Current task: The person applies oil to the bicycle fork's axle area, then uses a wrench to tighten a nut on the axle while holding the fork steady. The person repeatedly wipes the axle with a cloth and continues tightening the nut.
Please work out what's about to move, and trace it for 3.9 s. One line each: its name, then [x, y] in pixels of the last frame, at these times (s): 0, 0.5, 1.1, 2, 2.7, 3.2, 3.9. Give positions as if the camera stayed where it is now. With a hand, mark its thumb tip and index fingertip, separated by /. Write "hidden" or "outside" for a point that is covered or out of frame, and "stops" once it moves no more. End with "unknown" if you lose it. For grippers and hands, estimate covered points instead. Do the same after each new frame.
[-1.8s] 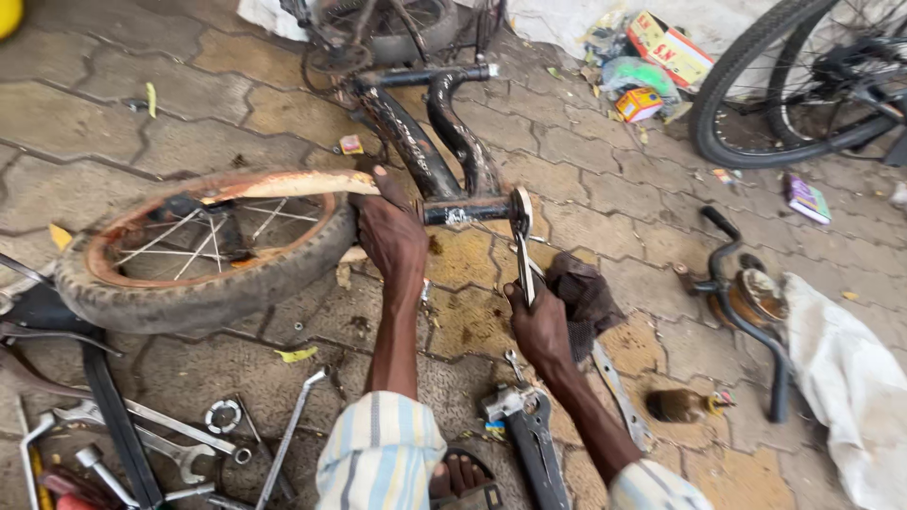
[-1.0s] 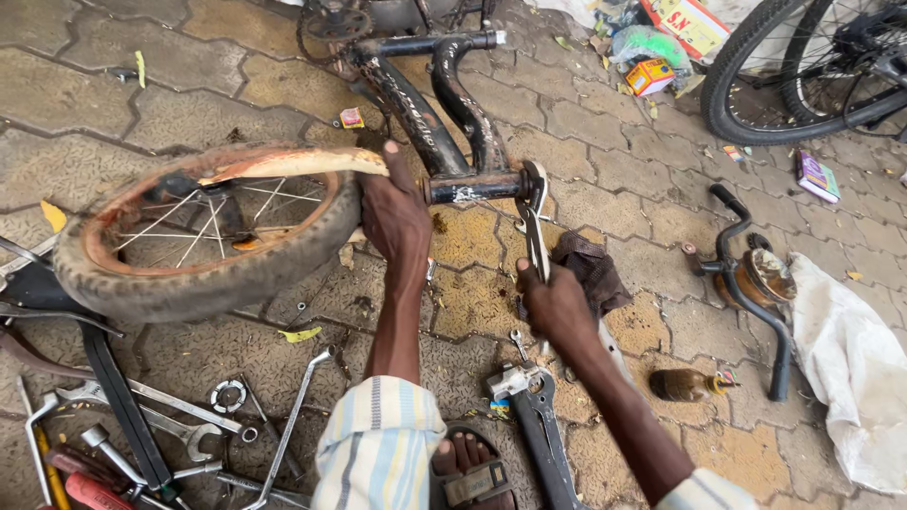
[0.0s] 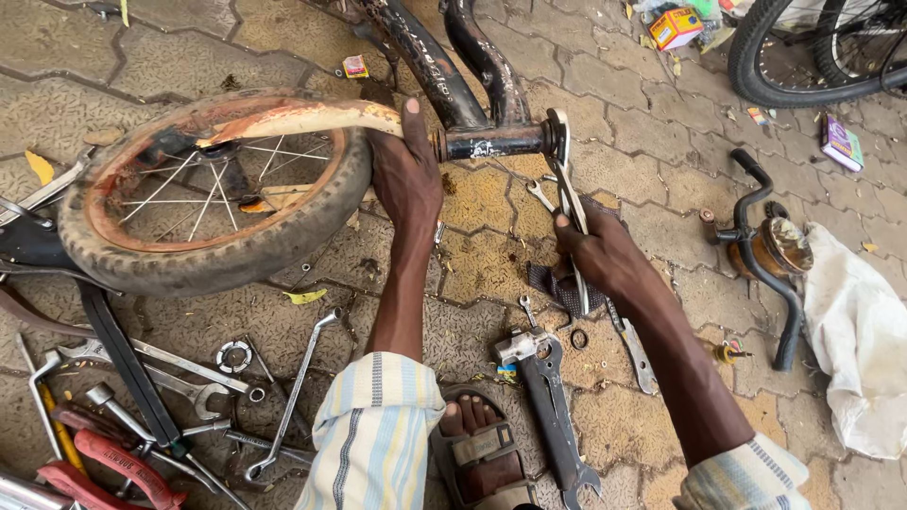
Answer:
silver slip-joint pliers: [570, 198] [571, 201] [549, 207] [577, 198] [557, 201] [586, 210] [569, 197]
rusty bicycle fork with small front wheel: [238, 167] [245, 172] [217, 151] [247, 173] [229, 155] [240, 171] [241, 171]
left hand: [408, 109]/[391, 113] [401, 143]/[386, 132] [409, 107]/[362, 112] [398, 130]/[402, 138] [398, 103]/[379, 121] [393, 122]/[377, 126] [395, 129]/[381, 126]
right hand: [562, 223]/[557, 232] [556, 220]/[561, 255] [532, 225]/[535, 232] [568, 211]/[568, 239] [543, 227]/[546, 242] [580, 221]/[565, 236] [558, 211]/[555, 231]

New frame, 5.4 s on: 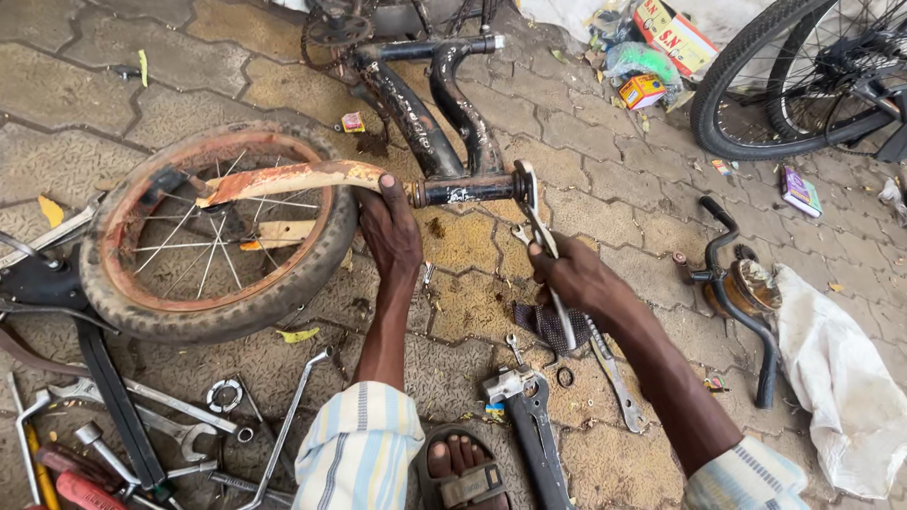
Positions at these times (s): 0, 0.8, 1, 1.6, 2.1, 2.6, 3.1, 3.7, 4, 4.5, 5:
silver slip-joint pliers: [544, 241] [525, 241] [536, 269] [493, 360] [475, 350] [529, 334] [546, 267] [547, 247] stops
left hand: [381, 178]/[378, 176] [378, 173]/[363, 172] [381, 175]/[376, 176] [385, 175]/[381, 182] [395, 179]/[375, 172] [407, 188]/[397, 181] [415, 200]/[401, 181] [409, 205]/[402, 176] [417, 201]/[401, 182] [377, 190]/[387, 183] [377, 166]/[392, 185]
right hand: [532, 249]/[532, 271] [512, 259]/[515, 259] [526, 286]/[508, 289] [494, 367]/[505, 355] [480, 365]/[491, 347] [525, 346]/[509, 338] [538, 304]/[548, 264] [540, 287]/[544, 255] [541, 281]/[542, 257] [533, 273]/[546, 314] [523, 275]/[535, 291]

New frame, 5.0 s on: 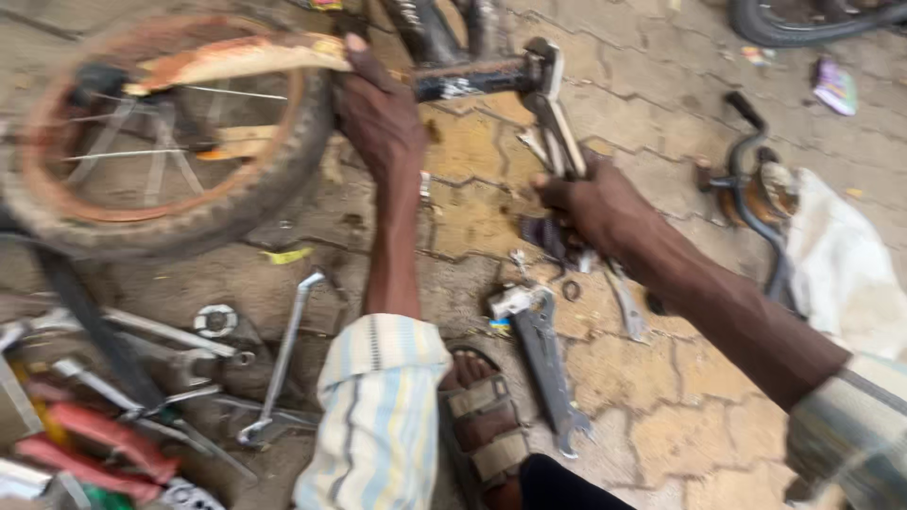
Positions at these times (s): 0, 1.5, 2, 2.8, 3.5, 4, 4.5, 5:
silver slip-joint pliers: [563, 139] [575, 140] [570, 140] [561, 140] [536, 149] [548, 146] [558, 144] [538, 142]
left hand: [358, 48]/[379, 75] [372, 46]/[369, 71] [379, 56]/[382, 88] [366, 66]/[362, 65] [353, 41]/[325, 52] [382, 53]/[393, 86] [360, 54]/[379, 73] [346, 54]/[353, 57]
right hand: [537, 179]/[549, 198] [567, 164]/[562, 191] [563, 169]/[565, 185] [536, 183]/[552, 209] [522, 175]/[524, 167] [534, 175]/[534, 181] [533, 186]/[548, 216] [515, 182]/[519, 184]

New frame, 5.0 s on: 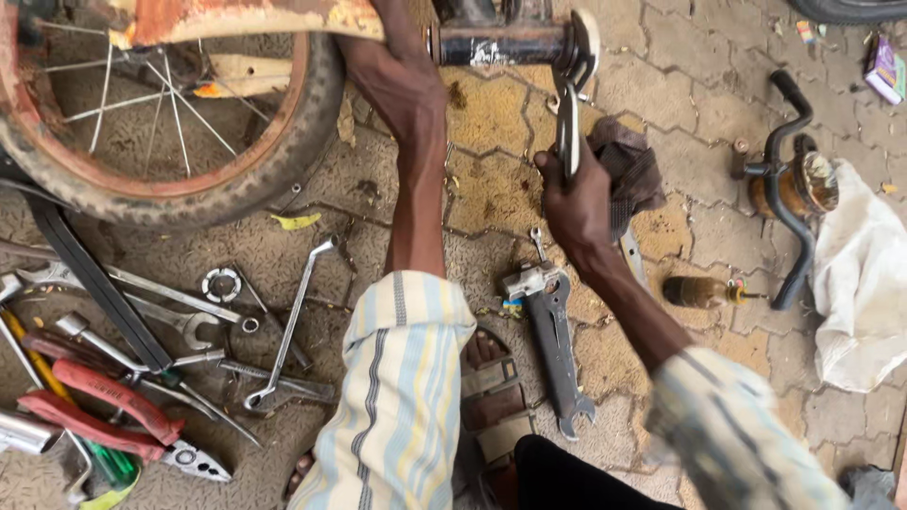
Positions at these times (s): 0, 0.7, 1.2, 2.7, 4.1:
silver slip-joint pliers: [571, 116] [607, 119] [594, 120] [609, 113] [613, 99]
rusty bicycle fork with small front wheel: [191, 57] [192, 56] [187, 51] [204, 40] [214, 43]
left hand: [372, 4]/[378, 7] [384, 23]/[389, 20] [369, 6]/outside outside outside
right hand: [542, 158]/[545, 161] [594, 156]/[595, 186] [573, 158]/[577, 181] [576, 137]/[590, 180] [593, 131]/[589, 155]

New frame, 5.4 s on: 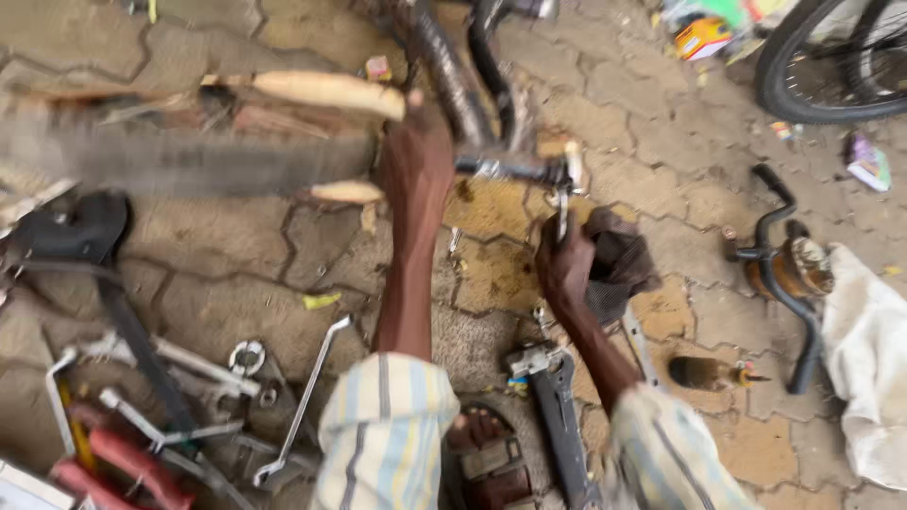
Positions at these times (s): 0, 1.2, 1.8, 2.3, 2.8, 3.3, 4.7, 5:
silver slip-joint pliers: [564, 213] [596, 221] [606, 197] [597, 193] [603, 192] [618, 191] [586, 201] [564, 204]
rusty bicycle fork with small front wheel: [220, 133] [239, 148] [243, 150] [244, 149] [265, 164] [261, 169] [258, 163] [249, 163]
left hand: [424, 98]/[437, 135] [416, 123]/[404, 124] [384, 122]/[401, 115] [388, 138]/[401, 126] [407, 125]/[417, 118] [400, 138]/[419, 133] [407, 117]/[426, 150] [397, 120]/[386, 123]
right hand: [552, 214]/[552, 212] [591, 247]/[582, 229] [603, 215]/[594, 222] [572, 239]/[601, 265] [582, 230]/[586, 261] [611, 209]/[609, 223] [557, 238]/[575, 264] [546, 231]/[554, 232]

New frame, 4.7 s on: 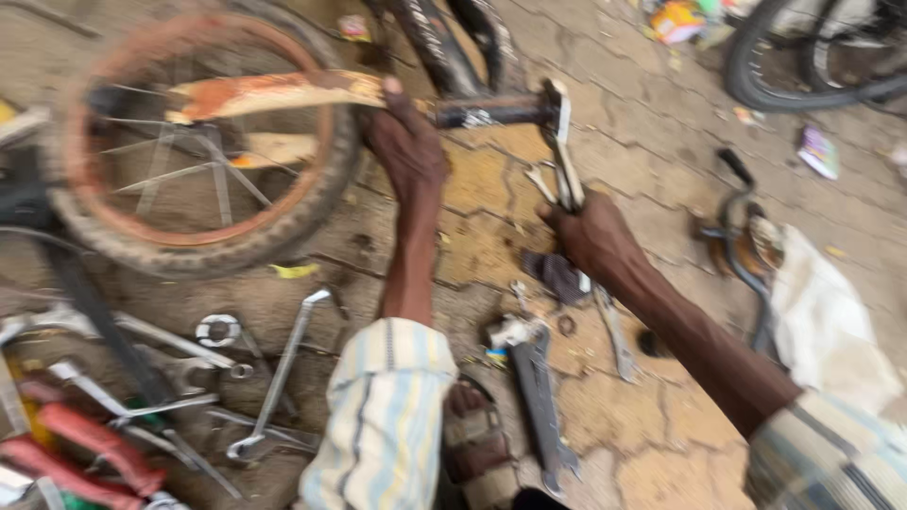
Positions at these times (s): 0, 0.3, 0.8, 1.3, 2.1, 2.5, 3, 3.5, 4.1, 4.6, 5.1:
silver slip-joint pliers: [567, 173] [548, 174] [543, 173] [577, 177] [575, 165] [592, 183] [571, 187] [566, 180] [544, 203] [514, 267] [500, 284]
rusty bicycle fork with small front wheel: [227, 120] [217, 119] [212, 122] [216, 119] [217, 126] [222, 132] [225, 136] [235, 144] [222, 124] [229, 129] [209, 133]
left hand: [389, 77]/[406, 117] [379, 80]/[365, 86] [373, 77]/[389, 125] [363, 103]/[390, 111] [379, 96]/[402, 115] [387, 91]/[407, 136] [380, 84]/[387, 96] [384, 85]/[404, 109] [395, 65]/[388, 83] [392, 129]/[364, 117] [286, 131]/[268, 121]
right hand: [538, 210]/[554, 235] [525, 203]/[532, 205] [521, 191]/[520, 193] [559, 202]/[553, 225] [551, 199]/[576, 230] [574, 209]/[560, 217] [532, 203]/[535, 202] [511, 202]/[523, 220] [508, 224]/[508, 219] [519, 285]/[535, 269] [314, 382]/[309, 355]

